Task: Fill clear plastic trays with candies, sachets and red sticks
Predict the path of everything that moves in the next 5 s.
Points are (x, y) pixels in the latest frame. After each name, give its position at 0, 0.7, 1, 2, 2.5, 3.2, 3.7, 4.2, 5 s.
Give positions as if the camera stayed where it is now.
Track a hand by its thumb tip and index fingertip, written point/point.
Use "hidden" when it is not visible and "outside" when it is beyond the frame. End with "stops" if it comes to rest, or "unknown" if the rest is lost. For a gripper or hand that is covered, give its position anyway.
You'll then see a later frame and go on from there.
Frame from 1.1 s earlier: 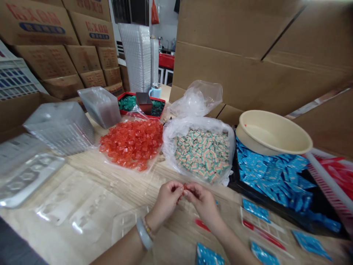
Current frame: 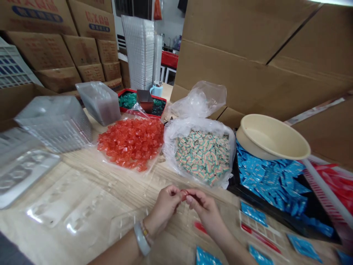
red wrapped candy: (185, 194) (182, 190) hidden hidden (169, 186) stops
red wrapped candy: hidden (168, 195) (177, 193) (178, 192) (182, 210) (177, 189) hidden hidden hidden
red wrapped candy: hidden hidden hidden hidden hidden hidden hidden (151, 169) (173, 183)
left hand: (188, 190)/(182, 199) (173, 199)/(174, 193) (179, 197)/(181, 191) (181, 192)/(177, 193) (181, 205)/(178, 208) (166, 195)/(172, 189) (137, 168)/(141, 168) (139, 170)/(146, 165) (160, 183)/(161, 179)
right hand: (186, 196)/(182, 193) (185, 192)/(180, 186) (180, 193)/(177, 189) (181, 190)/(180, 187) (184, 210)/(185, 213) (177, 188)/(175, 190) (152, 170)/(147, 167) (146, 172)/(145, 168) (171, 184)/(169, 185)

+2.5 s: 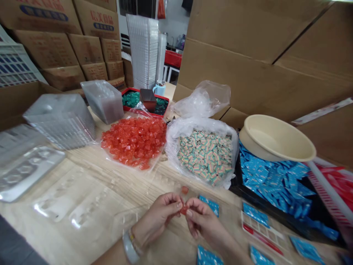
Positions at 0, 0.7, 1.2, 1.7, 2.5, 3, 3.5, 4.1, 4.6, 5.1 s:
red wrapped candy: (184, 209) (179, 189) hidden hidden hidden hidden hidden (177, 187) stops
red wrapped candy: hidden hidden hidden (154, 168) (175, 183) (170, 184) (176, 187) (184, 191) stops
red wrapped candy: hidden hidden hidden hidden (156, 180) (157, 185) (163, 192) (164, 203) (163, 199) (162, 210)
left hand: (184, 204)/(181, 207) (168, 194)/(174, 188) (140, 167)/(144, 166) (142, 169)/(149, 164) (162, 182)/(164, 178) (161, 188)/(164, 183) (161, 194)/(163, 193) (164, 202)/(164, 195) (162, 195)/(161, 186) (157, 209)/(158, 197)
right hand: (187, 209)/(187, 212) (179, 187)/(177, 189) (154, 169)/(150, 166) (149, 171)/(147, 167) (173, 184)/(171, 185) (168, 186)/(165, 182) (164, 195)/(168, 195) (165, 201)/(168, 206) (166, 201)/(166, 202) (164, 212)/(166, 217)

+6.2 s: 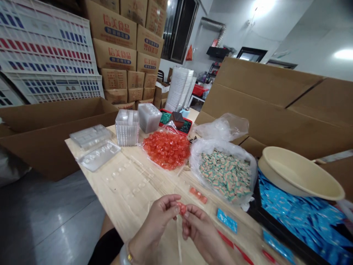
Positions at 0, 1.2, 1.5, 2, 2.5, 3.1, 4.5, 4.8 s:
red wrapped candy: (182, 209) (185, 203) (191, 189) hidden hidden hidden hidden hidden
red wrapped candy: hidden hidden hidden hidden (174, 168) (184, 178) (189, 188) (191, 179)
left hand: (182, 207)/(181, 198) (189, 197)/(189, 196) (183, 183)/(182, 177) (172, 162)/(173, 159) (176, 165)/(178, 163) (188, 171)/(189, 175) (189, 181)/(190, 186) (184, 190)/(186, 189)
right hand: (185, 211)/(184, 215) (188, 206)/(183, 201) (192, 188)/(189, 189) (189, 182)/(187, 178) (177, 165)/(177, 167) (187, 172)/(187, 177) (191, 186)/(189, 183) (192, 177)/(189, 176)

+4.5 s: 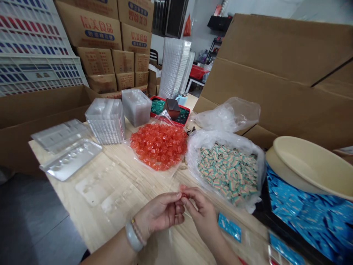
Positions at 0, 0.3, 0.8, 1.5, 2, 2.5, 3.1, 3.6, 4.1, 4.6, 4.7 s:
red wrapped candy: (183, 196) (187, 182) (180, 186) (192, 196) (203, 204) stops
red wrapped candy: hidden hidden hidden (169, 169) (168, 202) (150, 264) (150, 218) stops
red wrapped candy: hidden hidden hidden hidden hidden outside (120, 253) outside outside outside outside
left hand: (182, 194)/(184, 199) (177, 201)/(180, 199) (174, 211)/(178, 203) (159, 166)/(161, 167) (167, 206)/(169, 209) outside (124, 251)/(130, 242) outside/(149, 244) outside outside outside
right hand: (185, 198)/(183, 194) (188, 182)/(184, 180) (179, 187)/(174, 180) (174, 168)/(169, 167) (168, 204)/(169, 209) outside (149, 225)/(145, 225) outside outside outside outside

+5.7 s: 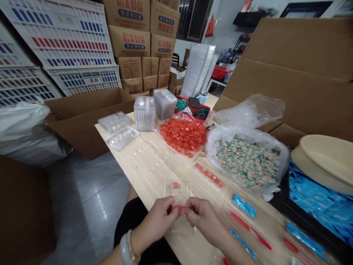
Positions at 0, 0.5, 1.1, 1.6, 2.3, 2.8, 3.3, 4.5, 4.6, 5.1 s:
red wrapped candy: (183, 210) (178, 207) (177, 192) stops
red wrapped candy: hidden hidden hidden hidden (191, 156) (196, 176) (186, 196) (179, 213) (179, 210) (177, 199)
red wrapped candy: hidden hidden hidden hidden hidden (185, 174) (175, 192) (171, 206) (169, 202) (167, 210)
left hand: (180, 205)/(174, 213) (181, 201)/(180, 217) (169, 200)/(174, 197) (180, 161)/(181, 161) (189, 155)/(190, 153) (193, 173)/(189, 176) (185, 195)/(184, 194) (179, 210)/(176, 211) (177, 206)/(174, 207) (170, 202)/(171, 205)
right hand: (185, 210)/(186, 216) (179, 207)/(176, 207) (179, 195)/(175, 191) (197, 158)/(194, 158) (195, 155)/(193, 155) (201, 176)/(200, 170) (190, 196)/(188, 195) (182, 221)/(177, 215) (181, 214)/(178, 210) (181, 202)/(179, 200)

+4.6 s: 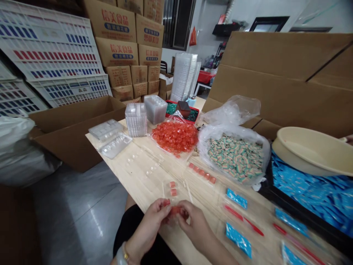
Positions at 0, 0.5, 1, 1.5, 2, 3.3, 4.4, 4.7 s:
red wrapped candy: (176, 211) (174, 201) (177, 200) (177, 200) (177, 200) (177, 200) hidden hidden
red wrapped candy: (166, 203) (164, 212) (172, 211) (178, 212) (179, 208) (179, 208) hidden hidden
red wrapped candy: hidden hidden hidden hidden (180, 154) (199, 212) (188, 199) (186, 202)
left hand: (173, 206)/(171, 207) (166, 202)/(167, 206) (171, 221)/(176, 206) (178, 214)/(183, 213) (177, 150)/(178, 153) (182, 222)/(186, 220) (186, 203)/(190, 201) (185, 204)/(188, 199)
right hand: (178, 213)/(175, 210) (177, 202)/(175, 201) (182, 214)/(176, 213) (192, 189)/(188, 191) (183, 156)/(180, 156) (200, 212)/(199, 214) (190, 205)/(185, 206) (189, 205)/(183, 206)

